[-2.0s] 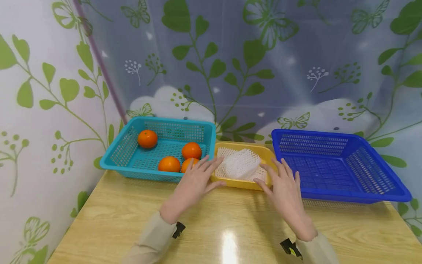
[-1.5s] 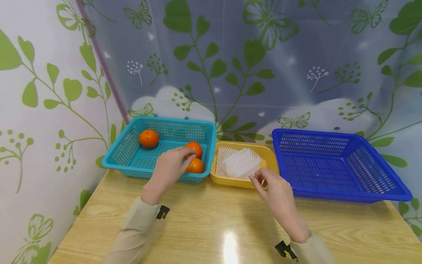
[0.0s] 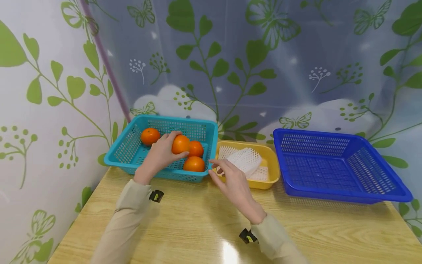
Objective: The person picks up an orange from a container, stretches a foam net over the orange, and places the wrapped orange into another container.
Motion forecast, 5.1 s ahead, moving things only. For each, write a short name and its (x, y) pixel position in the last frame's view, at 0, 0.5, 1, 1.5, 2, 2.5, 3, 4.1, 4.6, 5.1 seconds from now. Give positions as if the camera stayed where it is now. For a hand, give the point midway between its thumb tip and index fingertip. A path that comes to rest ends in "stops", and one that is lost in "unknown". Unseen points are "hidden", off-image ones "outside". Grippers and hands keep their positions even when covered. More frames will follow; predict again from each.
orange: (180, 145) (208, 153) (221, 162) (233, 171) (238, 190) (236, 200) (236, 204) stops
left hand: (187, 143) (212, 153) (223, 161) (231, 169) (236, 185) (236, 196) (238, 199) stops
right hand: (209, 165) (215, 152) (220, 155) (230, 169) (236, 187) (235, 194) (237, 198) (239, 167) (245, 159) (255, 145)

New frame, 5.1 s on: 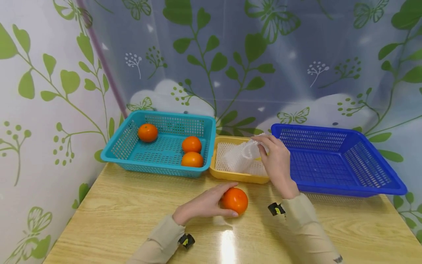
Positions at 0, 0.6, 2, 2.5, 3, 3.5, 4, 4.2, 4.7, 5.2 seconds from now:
white foam net: (247, 154) (259, 146) (240, 176) (238, 191) (239, 183) (237, 195) (236, 201) (235, 201) (234, 200) (233, 198)
left hand: (236, 194) (230, 172) (226, 158) (236, 172) (234, 170) (230, 174) (228, 180) (227, 181) stops
right hand: (253, 141) (266, 136) (248, 161) (238, 176) (244, 171) (247, 177) (246, 185) (244, 186) (243, 184) (240, 187)

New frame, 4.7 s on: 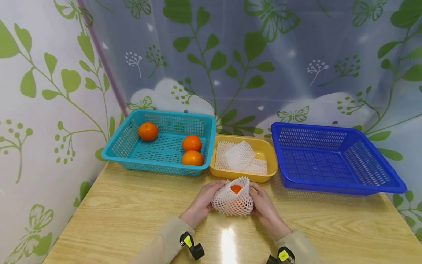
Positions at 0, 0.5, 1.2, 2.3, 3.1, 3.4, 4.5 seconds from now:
orange: (234, 199) (233, 196) (231, 194) (229, 184) (229, 179) (238, 178) (302, 146)
white foam net: (233, 198) (232, 195) (231, 194) (229, 187) (229, 182) (238, 180) (301, 148)
left hand: (225, 180) (224, 179) (223, 173) (223, 169) (224, 167) (230, 172) (231, 175)
right hand: (243, 183) (240, 185) (236, 183) (240, 173) (244, 169) (238, 173) (297, 143)

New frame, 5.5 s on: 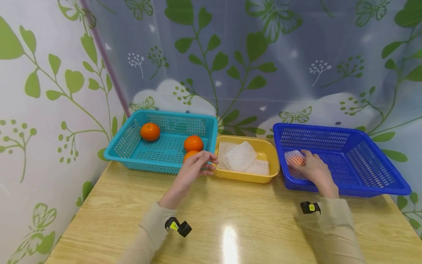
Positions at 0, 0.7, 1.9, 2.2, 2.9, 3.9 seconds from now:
orange: (193, 158) (196, 159) (203, 145) (221, 152) (236, 163) (237, 195)
left hand: (214, 155) (201, 153) (207, 138) (222, 144) (239, 158) (237, 190)
right hand: (291, 156) (284, 149) (242, 157) (232, 157) (239, 161) (237, 191)

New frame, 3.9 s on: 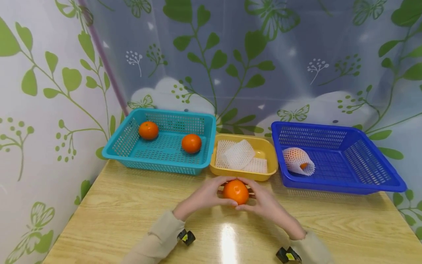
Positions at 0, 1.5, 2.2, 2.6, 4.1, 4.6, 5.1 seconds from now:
white foam net: (239, 155) (239, 155) (236, 157) (238, 147) (236, 154) (247, 179) (240, 178)
left hand: (236, 188) (235, 193) (235, 193) (235, 193) (221, 153) (234, 164) (235, 166)
right hand: (236, 189) (236, 155) (235, 151) (247, 136) (252, 156) unknown

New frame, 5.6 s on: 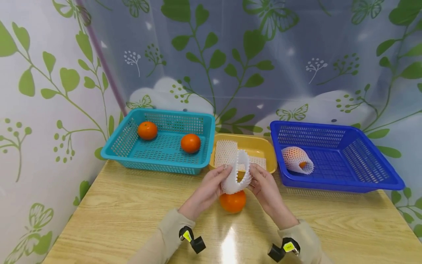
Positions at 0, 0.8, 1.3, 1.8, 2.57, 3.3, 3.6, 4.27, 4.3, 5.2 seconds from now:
orange: (233, 200) (233, 200) (233, 200) (233, 196) (231, 193) (231, 191) (231, 189) (230, 186) (230, 185) (239, 182)
white foam net: (236, 174) (233, 195) (234, 196) (233, 194) (232, 192) (231, 194) (231, 192) (230, 190) (230, 189) (239, 185)
left hand: (233, 166) (226, 178) (224, 181) (223, 180) (223, 170) unknown
right hand: (246, 165) (244, 182) (244, 184) (241, 186) (239, 180) (241, 177) (244, 176) (245, 174) (245, 173) (239, 176)

